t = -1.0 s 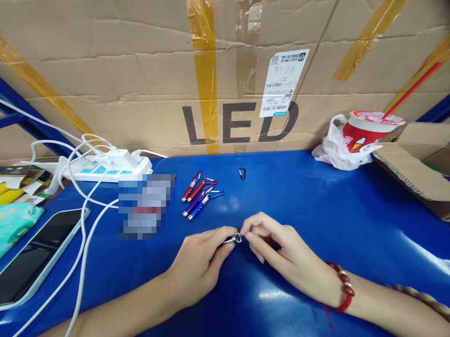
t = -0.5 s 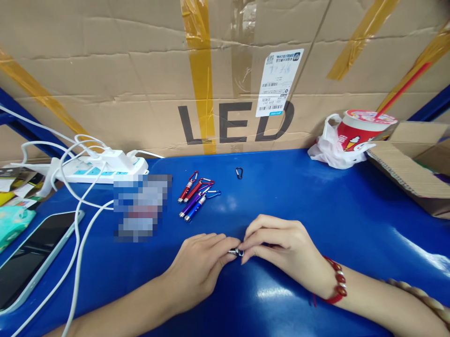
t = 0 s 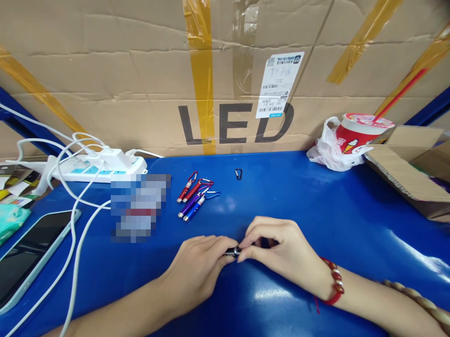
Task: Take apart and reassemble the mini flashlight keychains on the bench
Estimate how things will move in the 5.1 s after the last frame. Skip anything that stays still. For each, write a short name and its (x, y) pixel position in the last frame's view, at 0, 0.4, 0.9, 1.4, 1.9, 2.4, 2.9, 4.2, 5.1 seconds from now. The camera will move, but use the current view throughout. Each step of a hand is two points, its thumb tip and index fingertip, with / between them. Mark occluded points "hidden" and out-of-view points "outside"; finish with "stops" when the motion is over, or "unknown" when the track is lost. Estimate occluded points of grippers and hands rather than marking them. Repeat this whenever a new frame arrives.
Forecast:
black mini flashlight body: (229, 252) (229, 249) (226, 247) (227, 247) (229, 256) (231, 264) (232, 269) (234, 268) (232, 251)
small metal end cap with ring: (237, 252) (236, 249) (234, 245) (233, 246) (236, 256) (239, 265) (238, 268) (239, 266) (236, 251)
left hand: (230, 253)/(237, 256) (231, 252)/(238, 247) (228, 249)/(237, 248) (225, 252)/(233, 248) (230, 262)/(233, 256) (232, 264)/(230, 271) (234, 269)/(233, 274) (233, 267)/(236, 268) (230, 254)/(234, 250)
right hand: (238, 253)/(241, 254) (234, 249)/(243, 254) (235, 251)/(236, 248) (242, 251)/(236, 252) (245, 248)/(240, 259) (237, 261)/(242, 268) (230, 266)/(243, 272) (233, 262)/(243, 269) (237, 251)/(238, 257)

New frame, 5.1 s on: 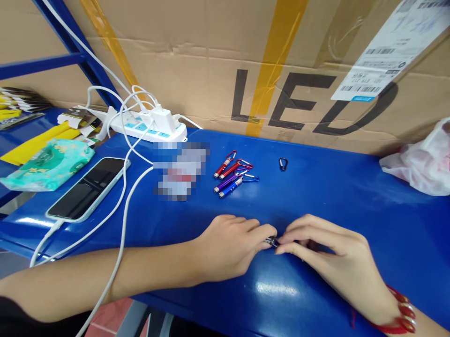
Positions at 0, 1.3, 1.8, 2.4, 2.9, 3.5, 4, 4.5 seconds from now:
black mini flashlight body: (269, 241) (270, 234) (273, 239) (271, 239) (274, 242) (274, 244) (265, 228) (268, 236)
small metal end cap with ring: (276, 242) (278, 235) (281, 241) (281, 241) (287, 245) (282, 244) (276, 229) (280, 240)
left hand: (267, 242)/(269, 239) (267, 234)/(275, 233) (270, 241)/(276, 241) (272, 239)/(281, 243) (271, 244)/(283, 247) (269, 241)/(285, 238) (264, 231)/(281, 230) (268, 237)/(280, 242)
right hand: (280, 244)/(280, 249) (299, 252)/(286, 244) (294, 242)/(286, 245) (291, 236)/(286, 245) (286, 242)/(293, 248) (272, 246)/(286, 255) (278, 228)/(281, 230) (301, 238)/(285, 241)

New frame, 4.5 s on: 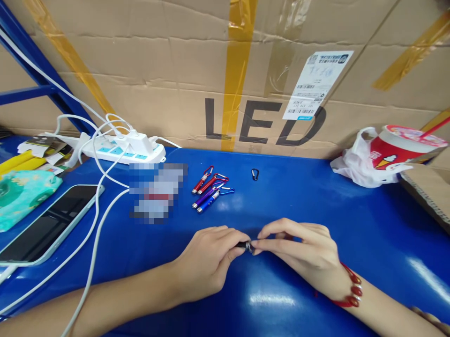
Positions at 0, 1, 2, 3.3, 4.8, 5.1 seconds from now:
black mini flashlight body: (241, 244) (239, 244) (238, 244) (240, 251) (237, 253) (247, 258)
small metal end cap with ring: (250, 246) (250, 245) (254, 245) (251, 253) (253, 255) (253, 257)
left hand: (241, 245)/(253, 248) (240, 246)/(252, 245) (244, 250)/(252, 240) (242, 254)/(255, 251) (243, 256)/(245, 261) (242, 256)/(245, 267)
right hand: (266, 241)/(254, 246) (246, 246)/(253, 251) (254, 248)/(259, 250) (248, 252)/(260, 261) (254, 255)/(254, 262) (244, 261)/(253, 265)

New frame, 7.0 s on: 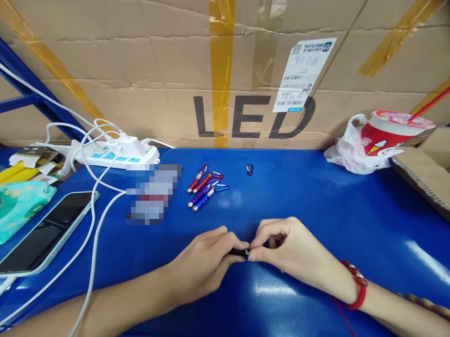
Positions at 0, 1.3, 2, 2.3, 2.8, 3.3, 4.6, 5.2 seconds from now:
black mini flashlight body: (238, 252) (236, 246) (224, 220) (229, 230) (233, 244) (230, 228) (230, 240) (223, 226)
small metal end cap with ring: (247, 253) hidden (231, 219) (236, 230) (242, 247) (240, 226) (243, 241) (239, 224)
left hand: (239, 251)/(247, 254) (225, 247)/(237, 246) (225, 225)/(238, 217) (229, 235)/(241, 238) (232, 245)/(236, 255) (233, 232)/(246, 229) (232, 241)/(243, 245) (231, 230)/(241, 226)
right hand: (244, 253)/(251, 257) (227, 253)/(244, 268) (230, 223)/(243, 222) (237, 232)/(250, 232) (231, 253)/(248, 267) (236, 228)/(250, 231) (239, 252)/(250, 256) (240, 236)/(242, 223)

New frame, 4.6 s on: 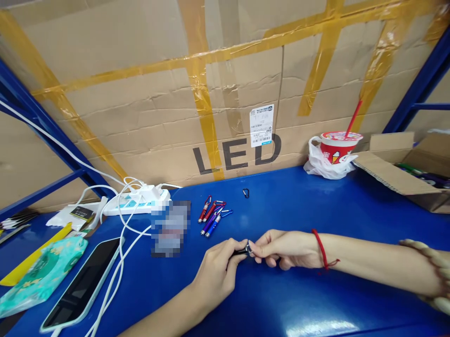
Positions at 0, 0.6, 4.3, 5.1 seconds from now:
black mini flashlight body: (240, 252) (232, 242) (229, 239) (235, 239)
small metal end cap with ring: (249, 249) (243, 237) (239, 234) (240, 238)
left hand: (242, 252)/(250, 254) (239, 243)/(246, 239) (237, 238)/(239, 230) (233, 241)/(242, 234)
right hand: (245, 254)/(257, 261) (244, 243)/(246, 235) unknown

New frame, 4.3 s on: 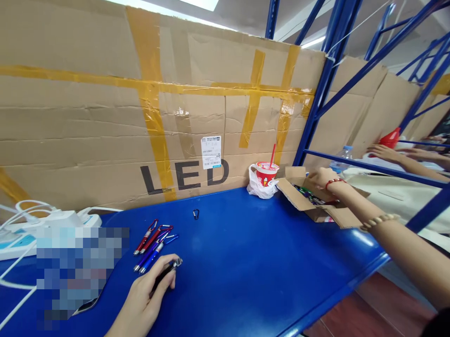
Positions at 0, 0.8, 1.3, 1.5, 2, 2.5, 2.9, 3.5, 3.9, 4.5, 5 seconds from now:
black mini flashlight body: (165, 271) (174, 269) (166, 267) (167, 270) (167, 272) (169, 274) (170, 280) (173, 277) (178, 279) (178, 284) (177, 276)
small metal end cap with ring: hidden hidden (199, 246) (200, 242) (196, 239) (191, 248) (188, 257) (184, 267) (183, 276) (185, 280) (183, 271)
left hand: (174, 268)/(179, 258) (171, 273)/(182, 262) (169, 268)/(176, 266) (170, 270)/(178, 268) (170, 273)/(181, 266) (172, 277)/(181, 266) (174, 283)/(182, 271) (173, 281)/(183, 276) (175, 283)/(186, 281) (176, 288)/(189, 282) (176, 280)/(188, 274)

